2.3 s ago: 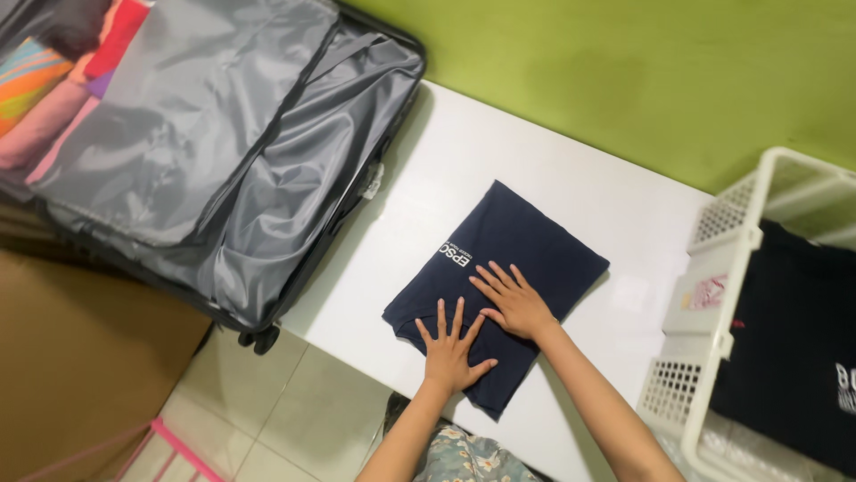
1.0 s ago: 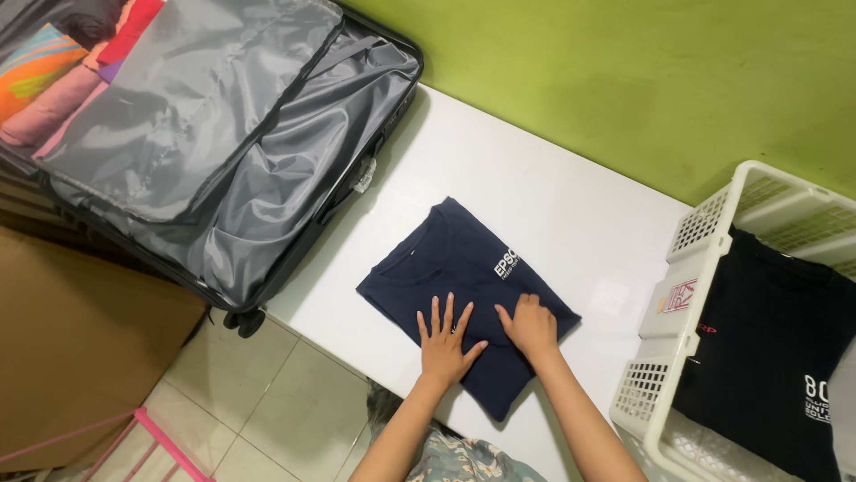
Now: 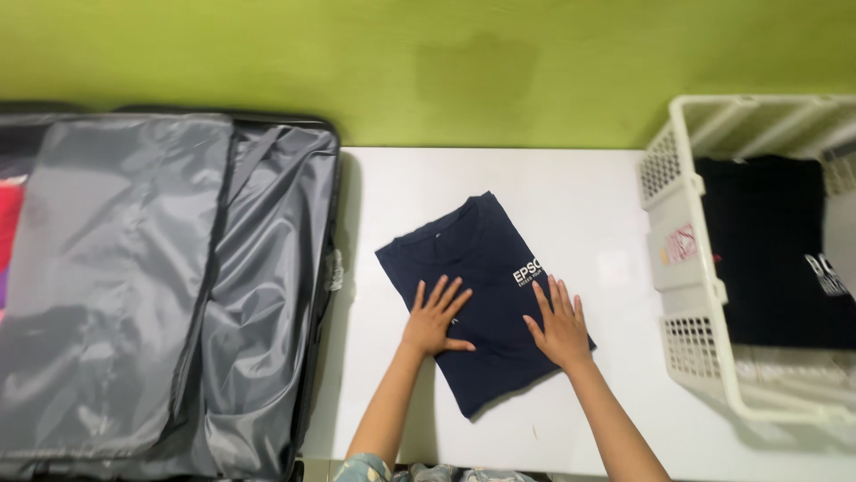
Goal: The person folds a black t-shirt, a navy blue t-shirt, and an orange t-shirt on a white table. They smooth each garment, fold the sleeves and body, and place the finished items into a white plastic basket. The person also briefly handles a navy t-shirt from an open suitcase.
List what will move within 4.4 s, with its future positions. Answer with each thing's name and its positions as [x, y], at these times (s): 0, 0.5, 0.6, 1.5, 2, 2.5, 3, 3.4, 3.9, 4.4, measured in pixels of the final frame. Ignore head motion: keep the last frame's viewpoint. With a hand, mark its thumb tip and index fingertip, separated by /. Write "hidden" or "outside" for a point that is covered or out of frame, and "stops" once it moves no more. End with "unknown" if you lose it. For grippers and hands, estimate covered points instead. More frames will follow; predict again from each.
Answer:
navy blue Epson t-shirt: [484, 303] [498, 306] [510, 317] [510, 317] [506, 321] [537, 313] [712, 351] outside outside outside
left hand: [474, 350]/[468, 289] [523, 370]/[507, 327] [526, 381]/[509, 338] [462, 325]/[430, 304] [444, 296]/[431, 293] [470, 285]/[461, 269] [602, 288]/[584, 260] [757, 324]/[730, 287] outside outside
right hand: [526, 317]/[537, 282] [541, 362]/[569, 327] [549, 376]/[575, 338] [562, 325]/[579, 299] [547, 293]/[557, 285] [580, 291]/[586, 277] [738, 304]/[739, 284] outside outside outside

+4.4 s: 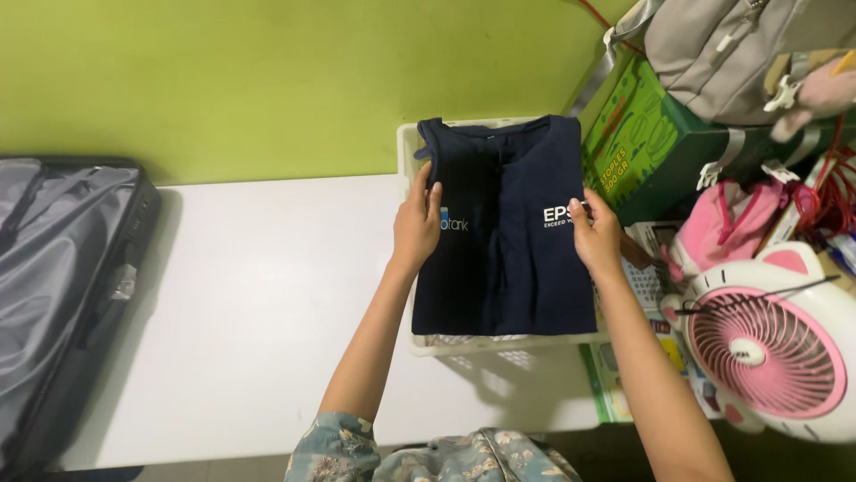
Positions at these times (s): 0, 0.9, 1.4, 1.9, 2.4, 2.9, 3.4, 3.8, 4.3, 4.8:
left hand: [438, 188]/[429, 166] [440, 226]/[433, 187] [450, 220]/[441, 184] [491, 215]/[465, 189] [486, 236]/[470, 214] [478, 268]/[467, 238] [365, 345]/[350, 318] [235, 466]/[214, 440] outside outside
right hand: [571, 204]/[575, 191] [536, 219]/[544, 194] [527, 224]/[528, 196] [493, 222]/[504, 191] [490, 245]/[500, 222] [486, 270]/[494, 231] [375, 329]/[375, 287] [237, 437]/[228, 399] outside/[31, 461] outside

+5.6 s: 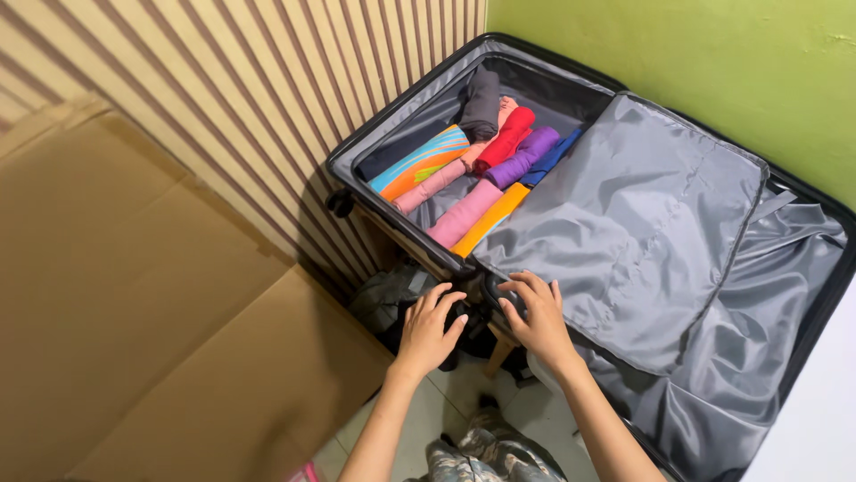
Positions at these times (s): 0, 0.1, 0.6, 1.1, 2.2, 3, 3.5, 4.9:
orange t-shirt with colorful stripes: [491, 218] [491, 218] [491, 218] [483, 227] [431, 197] [486, 280] [554, 383] outside
left hand: [465, 318]/[461, 294] [460, 308]/[458, 284] [451, 242]/[453, 229] [463, 254]/[466, 241] [431, 176]/[421, 188] [495, 263]/[481, 277] [575, 403]/[553, 375] outside
right hand: [503, 303]/[502, 287] [498, 290]/[498, 276] [488, 220]/[488, 213] [483, 226]/[483, 223] [449, 226]/[460, 197] [499, 346]/[526, 324] [629, 452]/[615, 441] outside

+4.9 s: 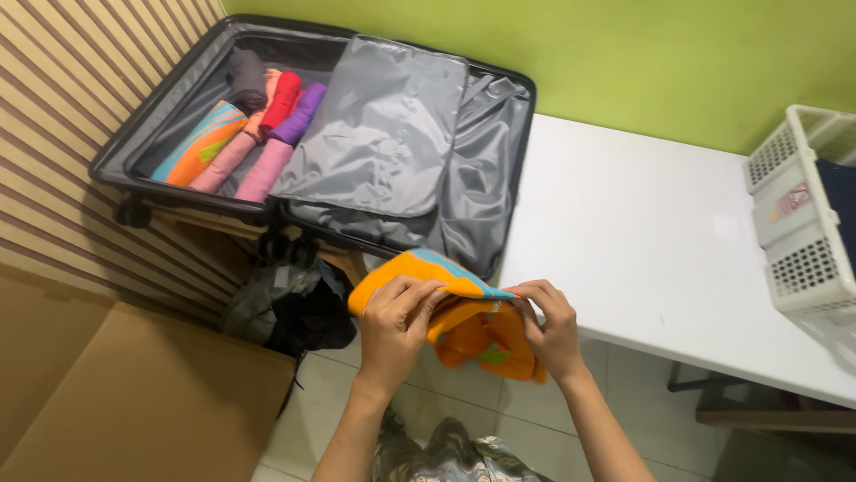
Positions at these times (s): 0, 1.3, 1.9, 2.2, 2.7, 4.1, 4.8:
orange t-shirt with colorful stripes: [455, 312] [471, 462] [596, 480] [658, 458] [706, 479] [687, 417] [689, 348]
left hand: [439, 292]/[438, 281] [491, 382]/[496, 378] outside outside/[638, 481] [673, 451]/[680, 429] [610, 368]/[595, 364] [610, 271]/[587, 274]
right hand: [515, 297]/[510, 292] [514, 447]/[507, 438] [650, 427]/[628, 430] [718, 424]/[697, 416] [742, 452]/[728, 418] [784, 409]/[786, 400] [783, 322]/[803, 333]

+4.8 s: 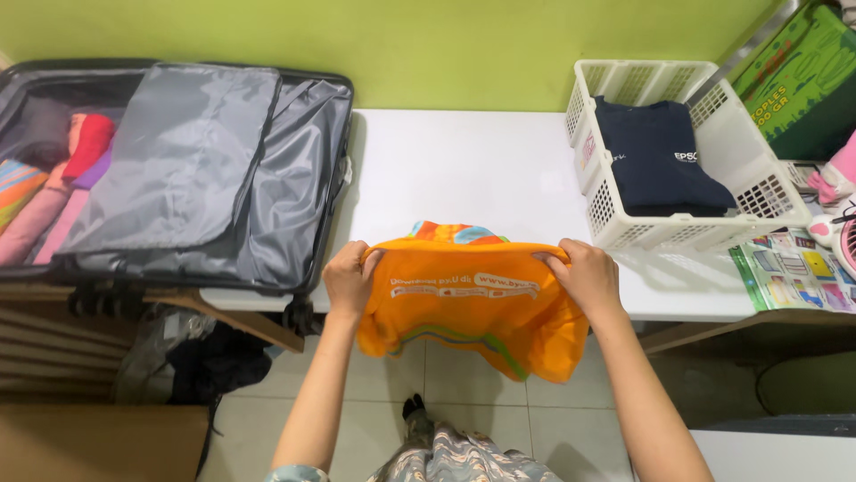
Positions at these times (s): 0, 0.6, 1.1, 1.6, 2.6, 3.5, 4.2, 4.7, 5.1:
orange t-shirt with colorful stripes: [468, 300] [446, 226] [452, 192] [449, 177] [450, 182] [438, 182] [444, 197] [447, 182] [441, 185]
left hand: [384, 248]/[366, 257] [384, 153]/[376, 155] [399, 102]/[392, 108] [399, 95]/[395, 99] [471, 137]/[480, 125] [480, 131]/[488, 120] [450, 163]/[447, 164] [447, 132]/[445, 130] [463, 176]/[466, 151]
right hand: [543, 254]/[561, 259] [536, 172]/[546, 179] [523, 111]/[532, 118] [504, 100]/[511, 106] [508, 146]/[511, 153] [473, 152]/[476, 144] [505, 205]/[514, 194] [505, 224]/[508, 214] [485, 228]/[488, 221]

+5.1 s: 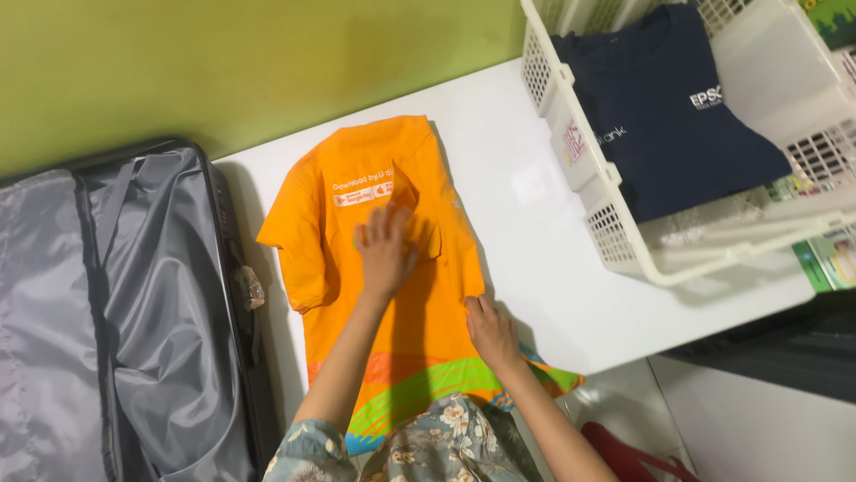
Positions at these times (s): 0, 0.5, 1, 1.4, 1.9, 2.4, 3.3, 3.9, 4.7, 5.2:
orange t-shirt with colorful stripes: [388, 274] [383, 292] [393, 308] [391, 318] [389, 306] [382, 314] [387, 319] [384, 323] [385, 309] [382, 311]
left hand: [413, 246]/[404, 214] [454, 319]/[464, 310] [461, 327]/[460, 315] [475, 388]/[460, 355] [472, 405]/[455, 383] [440, 416]/[434, 409] [438, 411]/[431, 408] [443, 423]/[431, 413] [431, 339]/[420, 338] [441, 313]/[429, 306]
right hand: [468, 318]/[469, 305] [499, 359]/[503, 344] [526, 416]/[531, 400] [488, 456]/[486, 428] [508, 424]/[528, 407] [513, 410]/[510, 395] [504, 428]/[512, 424] [512, 428]/[521, 422] [487, 336]/[495, 331] [480, 331]/[466, 294]

